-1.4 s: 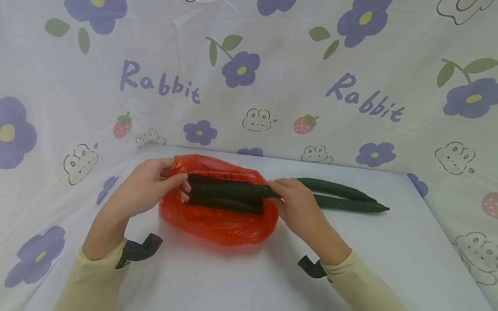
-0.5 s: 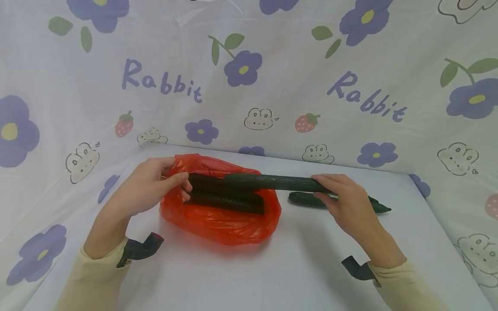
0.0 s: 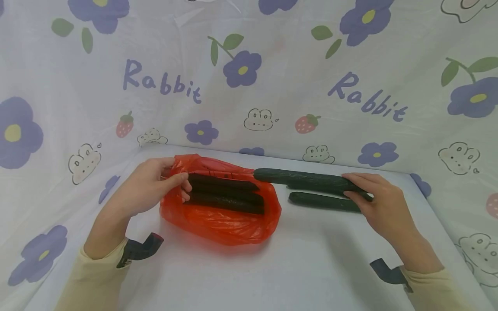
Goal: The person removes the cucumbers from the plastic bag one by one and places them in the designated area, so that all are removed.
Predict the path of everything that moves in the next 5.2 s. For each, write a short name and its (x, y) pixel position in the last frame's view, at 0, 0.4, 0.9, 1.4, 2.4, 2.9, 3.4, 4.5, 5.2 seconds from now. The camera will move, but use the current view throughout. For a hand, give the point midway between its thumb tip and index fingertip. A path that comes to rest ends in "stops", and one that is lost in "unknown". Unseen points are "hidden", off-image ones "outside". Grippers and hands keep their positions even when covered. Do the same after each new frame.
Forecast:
dark green cucumber: (311, 181) (313, 167) (333, 187) (347, 205) (344, 215) (339, 217) (333, 225) stops
right hand: (339, 183) (353, 185) (364, 192) (374, 203) (367, 214) (364, 216) (360, 222) stops

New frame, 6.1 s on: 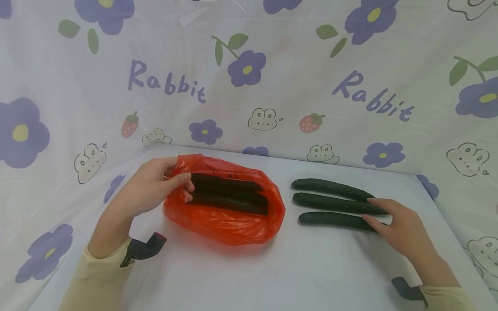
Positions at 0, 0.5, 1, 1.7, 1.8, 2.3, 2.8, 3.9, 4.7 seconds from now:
right hand: (359, 205) (340, 188) (316, 179) (291, 175) (287, 175) (266, 182) (249, 189) (248, 203) (248, 205)

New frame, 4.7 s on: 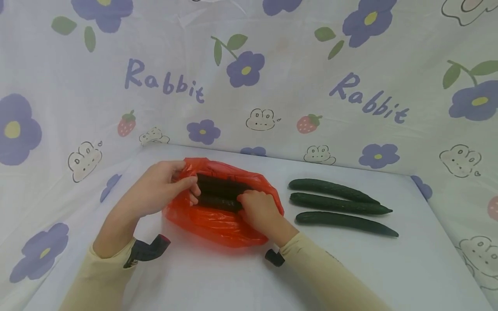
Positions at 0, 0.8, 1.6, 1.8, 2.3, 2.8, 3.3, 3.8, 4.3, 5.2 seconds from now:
curved dark green cucumber: (223, 203) (221, 201) (220, 187) (222, 188) (233, 188) (247, 183) (267, 180) (287, 182) (312, 190) (352, 204)
red plastic bag: (223, 213) (223, 211) (223, 209) (223, 209) (223, 209) (227, 207) (229, 206) (229, 204) (227, 208) (227, 211)
right hand: (246, 204) (246, 203) (242, 192) (244, 191) (255, 187) (276, 185) (297, 183) (314, 184) (338, 191) (374, 208)

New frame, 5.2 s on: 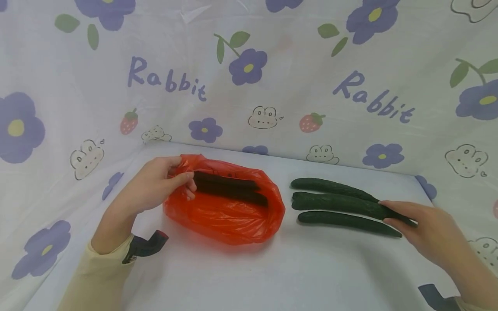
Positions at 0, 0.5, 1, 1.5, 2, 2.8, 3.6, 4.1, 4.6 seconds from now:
curved dark green cucumber: (352, 204) (354, 217) (350, 236) (349, 239) (350, 243) (361, 244) stops
right hand: (375, 209) (378, 219) (373, 234) (370, 239) (369, 243) (365, 226) (324, 193) (302, 184) (288, 182)

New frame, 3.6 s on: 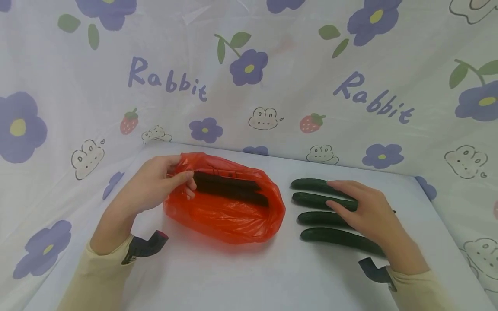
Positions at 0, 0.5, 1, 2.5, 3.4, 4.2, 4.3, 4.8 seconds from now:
long dark green cucumber: (231, 193) (231, 193) (231, 193) (231, 193) (224, 189) stops
right hand: (324, 192) (302, 183) (288, 181) (254, 183) (241, 186) (238, 189) (240, 189) (252, 194)

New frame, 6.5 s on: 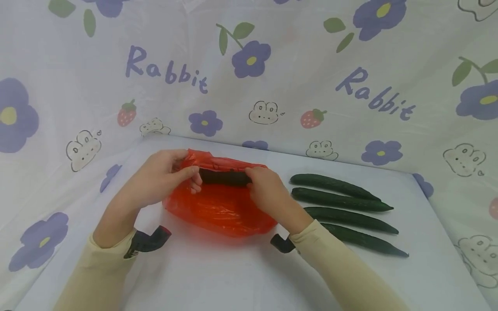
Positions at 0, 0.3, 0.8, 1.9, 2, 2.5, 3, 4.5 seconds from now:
long dark green cucumber: (226, 178) (232, 179) (241, 179) (260, 184) (263, 184) (280, 191) (301, 199) (358, 242)
left hand: (209, 171) (208, 169) (207, 166) (200, 166) stops
right hand: (252, 178) (258, 177) (269, 178) (294, 186) (297, 186) (311, 193) (328, 201) (380, 241)

